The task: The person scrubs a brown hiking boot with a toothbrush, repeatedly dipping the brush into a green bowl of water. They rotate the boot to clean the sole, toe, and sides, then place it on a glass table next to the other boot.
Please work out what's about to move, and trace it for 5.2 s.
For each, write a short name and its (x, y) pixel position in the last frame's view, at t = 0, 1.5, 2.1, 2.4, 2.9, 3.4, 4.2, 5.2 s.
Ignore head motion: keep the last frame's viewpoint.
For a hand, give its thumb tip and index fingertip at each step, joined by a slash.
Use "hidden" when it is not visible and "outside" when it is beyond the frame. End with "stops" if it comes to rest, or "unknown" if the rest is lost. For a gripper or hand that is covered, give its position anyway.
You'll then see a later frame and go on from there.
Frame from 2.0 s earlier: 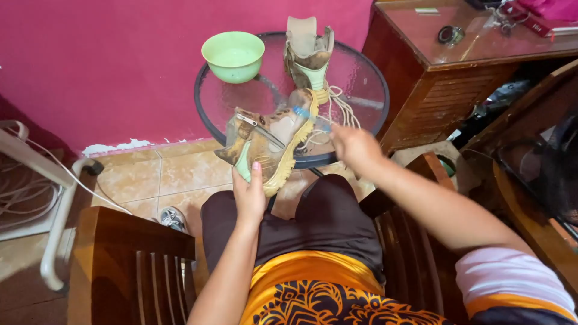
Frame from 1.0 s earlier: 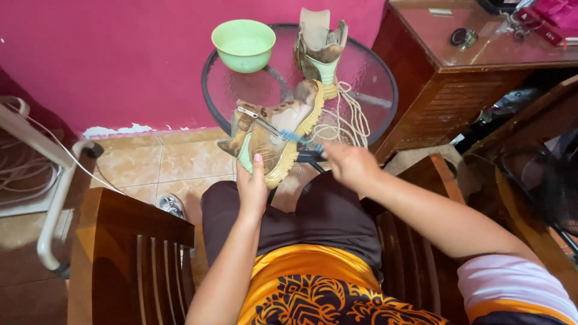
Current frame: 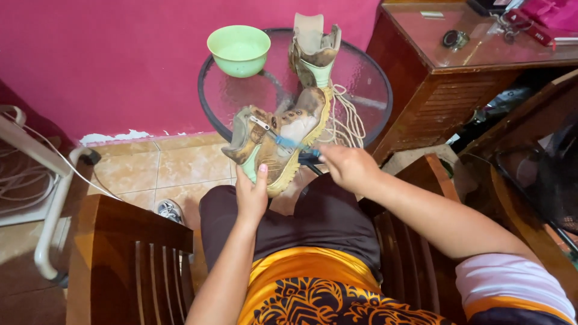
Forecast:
brown hiking boot: (275, 143) (239, 143) (232, 133) (233, 126) (232, 129) (233, 125) (253, 122) (231, 91)
brown hiking boot: (314, 54) (314, 54) (329, 53) (338, 56) (327, 63) stops
blue toothbrush: (305, 149) (341, 61) (370, 32) (393, 33) (368, 46) (348, 40) (316, 91) (347, 51)
left hand: (266, 163)/(249, 153) (227, 171)/(214, 164) (216, 169)/(206, 159) (217, 160)/(209, 150) (205, 155)/(211, 148) (195, 152)/(212, 139) (198, 152)/(220, 138) (218, 127)/(202, 117)
right hand: (323, 160)/(318, 152) (339, 78)/(341, 71) (358, 56)/(357, 51) (375, 60)/(378, 58) (360, 69)/(357, 58) (342, 60)/(342, 44) (338, 103)/(328, 88) (336, 85)/(343, 51)

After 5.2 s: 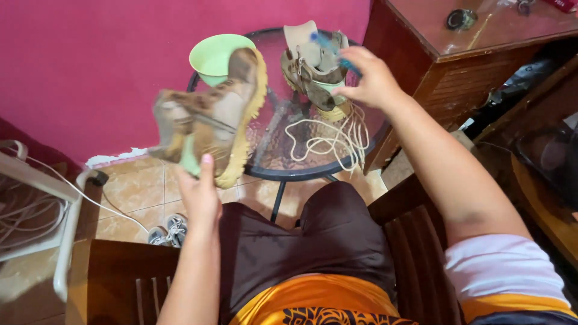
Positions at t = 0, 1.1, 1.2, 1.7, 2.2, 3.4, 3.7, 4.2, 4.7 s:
brown hiking boot: (215, 117) (308, 46) (309, 49) (313, 50) (286, 79) stops
brown hiking boot: (316, 72) (425, 36) (432, 33) (417, 39) (381, 69) (247, 142) (240, 135) (238, 140) (233, 130)
blue toothbrush: (338, 56) outside outside (570, 17) (510, 36) (273, 67) (250, 34) (240, 62) (257, 45)
left hand: (206, 156)/(189, 147) (317, 79)/(296, 65) (319, 77)/(297, 69) (326, 85)/(297, 69) (284, 102)/(278, 81) (209, 183)/(196, 165) (204, 178)/(197, 163) (207, 181)/(199, 166) (205, 171)/(204, 168)
right hand: (329, 95)/(334, 55) (497, 49)/(528, 29) (504, 51)/(541, 26) (490, 47)/(513, 34) (437, 74)/(454, 59) (277, 109)/(270, 92) (265, 38)/(257, 36) (252, 50)/(254, 53) (262, 49)/(256, 56)

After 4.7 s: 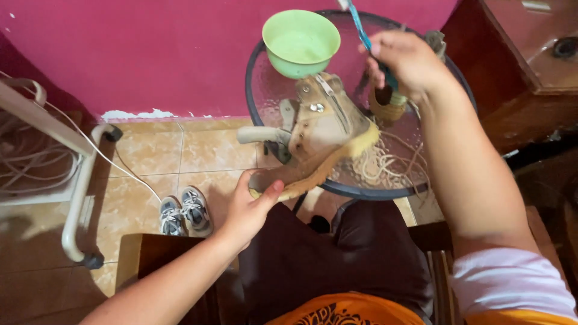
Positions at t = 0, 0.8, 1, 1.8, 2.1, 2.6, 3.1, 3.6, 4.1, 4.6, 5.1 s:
brown hiking boot: (316, 137) (312, 142) (321, 141) (331, 148) (335, 153) (345, 160) (337, 152) (339, 150) (328, 143) (337, 151) (330, 148)
blue toothbrush: (367, 41) (345, 166) (344, 171) (339, 216) (333, 219) (357, 197) (342, 208) (340, 216) (362, 178) (376, 171) (362, 173)
left hand: (280, 181)/(270, 172) (288, 189)/(273, 176) (292, 191)/(276, 170) (316, 213)/(293, 176) (318, 218)/(295, 177) (323, 230)/(299, 183) (318, 220)/(296, 178) (314, 215)/(295, 177) (310, 202)/(290, 175) (308, 209)/(294, 174) (305, 204)/(293, 174)
right hand: (371, 47)/(361, 54) (364, 187)/(359, 180) (367, 188)/(356, 177) (370, 234)/(359, 219) (369, 238)/(361, 225) (383, 217)/(381, 213) (368, 224)/(363, 211) (363, 230)/(357, 219) (378, 200)/(374, 189) (389, 190)/(385, 184) (374, 191)/(370, 181)

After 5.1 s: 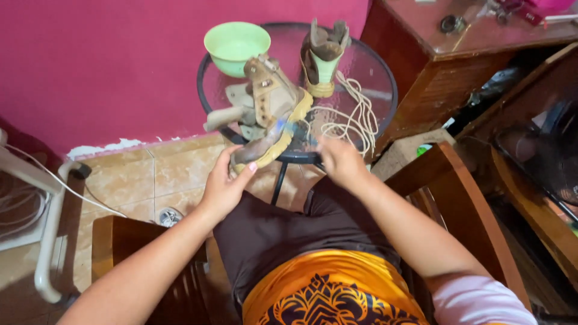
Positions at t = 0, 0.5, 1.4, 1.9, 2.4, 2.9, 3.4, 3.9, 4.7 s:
brown hiking boot: (267, 113) (261, 111) (265, 113) (264, 113) (271, 113) (282, 117) (288, 126) (291, 127) (294, 129)
blue toothbrush: (305, 137) (294, 162) (293, 154) (302, 141) (296, 145) (276, 173) (275, 162) (290, 160) (272, 172)
left hand: (255, 162)/(243, 142) (253, 162)/(242, 144) (257, 162)/(242, 144) (254, 164)/(241, 144) (260, 165)/(245, 142) (267, 178)/(252, 147) (271, 186)/(246, 141) stops
right hand: (318, 150)/(314, 143) (313, 171)/(306, 162) (310, 170)/(306, 159) (318, 155)/(313, 147) (312, 159)/(309, 151) (307, 178)/(305, 174) (310, 174)/(283, 161) (316, 177)/(292, 163) (315, 184)/(287, 175)

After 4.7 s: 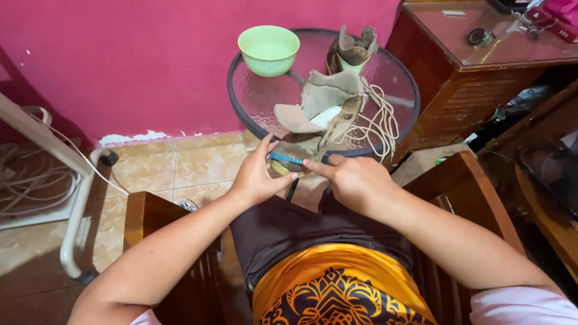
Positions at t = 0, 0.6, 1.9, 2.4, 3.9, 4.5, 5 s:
brown hiking boot: (318, 123) (320, 121) (324, 122) (321, 123) (330, 124) (336, 129) (332, 125)
blue toothbrush: (294, 162) (316, 146) (318, 157) (315, 162) (330, 162) (319, 155) (305, 165)
left hand: (294, 178)/(270, 134) (297, 181)/(272, 134) (304, 185)/(290, 151) (303, 181)/(288, 146) (308, 186)/(295, 150) (308, 190)/(289, 135) (309, 186)/(282, 131)
right hand: (335, 176)/(309, 166) (345, 161)/(322, 150) (348, 184)/(330, 164) (349, 192)/(324, 171) (359, 188)/(343, 175) (345, 172)/(327, 163) (335, 180)/(319, 171)

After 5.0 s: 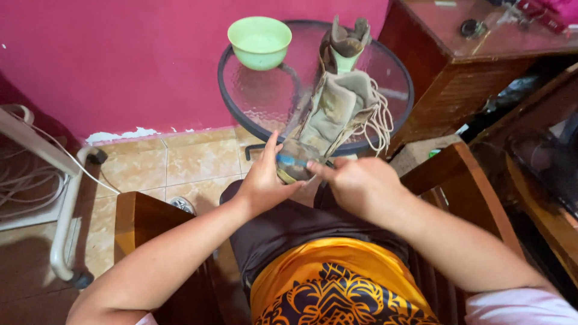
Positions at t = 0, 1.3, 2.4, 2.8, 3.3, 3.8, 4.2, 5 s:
brown hiking boot: (329, 123) (316, 116) (308, 113) (281, 93) (278, 98) (284, 99) (284, 102) (290, 103)
blue toothbrush: (302, 163) (304, 22) (284, 25) (296, 9) (295, 124) (314, 112) (321, 104) (301, 113)
left hand: (306, 184)/(278, 129) (280, 170)/(281, 142) (259, 169)/(265, 135) (258, 145)/(248, 121) (271, 144)/(256, 127) (266, 150)/(255, 130) (260, 154)/(253, 130) (255, 164)/(257, 127)
right hand: (332, 179)/(316, 169) (331, 30)/(306, 18) (306, 12)/(307, 28) (308, 8)/(308, 21) (324, 138)/(313, 134) (331, 126)/(322, 117) (333, 124)/(326, 113) (327, 124)/(318, 120)

